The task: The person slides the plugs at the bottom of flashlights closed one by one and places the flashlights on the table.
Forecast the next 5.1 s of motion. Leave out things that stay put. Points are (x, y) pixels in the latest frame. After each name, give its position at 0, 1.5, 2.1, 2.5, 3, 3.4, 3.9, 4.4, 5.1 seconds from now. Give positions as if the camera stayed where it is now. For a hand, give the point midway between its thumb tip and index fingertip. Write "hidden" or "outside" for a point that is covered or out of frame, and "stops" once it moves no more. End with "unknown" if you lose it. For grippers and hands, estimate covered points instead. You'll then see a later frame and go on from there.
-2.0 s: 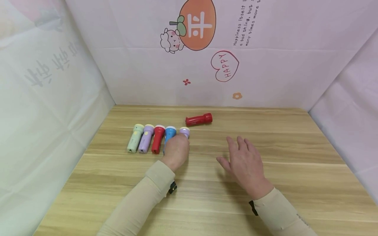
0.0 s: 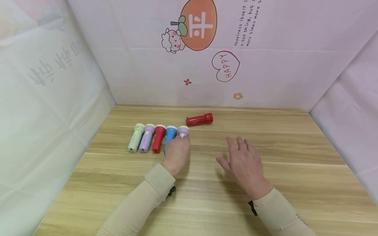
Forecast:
all-red flashlight: (200, 119) (200, 119) (200, 119) (200, 119) (200, 119) (200, 119) (201, 120) (202, 123) (204, 125)
left hand: (188, 144) (192, 124) (199, 123) (201, 123) (206, 123) (207, 123) (206, 122) (206, 123) (207, 126)

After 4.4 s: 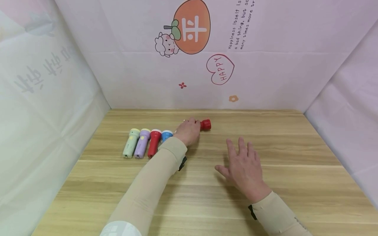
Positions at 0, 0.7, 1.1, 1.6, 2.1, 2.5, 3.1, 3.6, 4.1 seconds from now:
all-red flashlight: (198, 127) (200, 129) (202, 131) (203, 133) stops
left hand: (202, 126) (203, 129) (203, 132) (204, 133) (204, 137) (206, 140) (209, 140) (210, 134) (209, 134)

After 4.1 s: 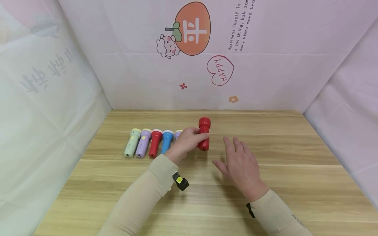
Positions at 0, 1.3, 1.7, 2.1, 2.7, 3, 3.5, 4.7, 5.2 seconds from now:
all-red flashlight: (204, 134) (203, 138) (203, 139) (204, 140) (204, 140) (204, 140) (205, 141) stops
left hand: (209, 133) (210, 137) (210, 139) (211, 141) (211, 141) (211, 140) stops
right hand: (224, 150) (211, 153) (211, 154) stops

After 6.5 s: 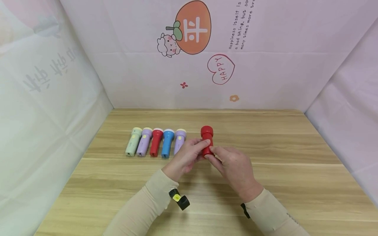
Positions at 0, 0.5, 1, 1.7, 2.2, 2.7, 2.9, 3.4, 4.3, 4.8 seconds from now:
all-red flashlight: (207, 142) (207, 141) (206, 140) (203, 140) (201, 140) (196, 139) (194, 138) (193, 141) stops
left hand: (215, 142) (214, 141) (214, 140) (211, 141) (206, 140) (201, 142) (199, 143) (198, 146) stops
right hand: (212, 155) (212, 155) (212, 155) (211, 153) (223, 148) (224, 150) stops

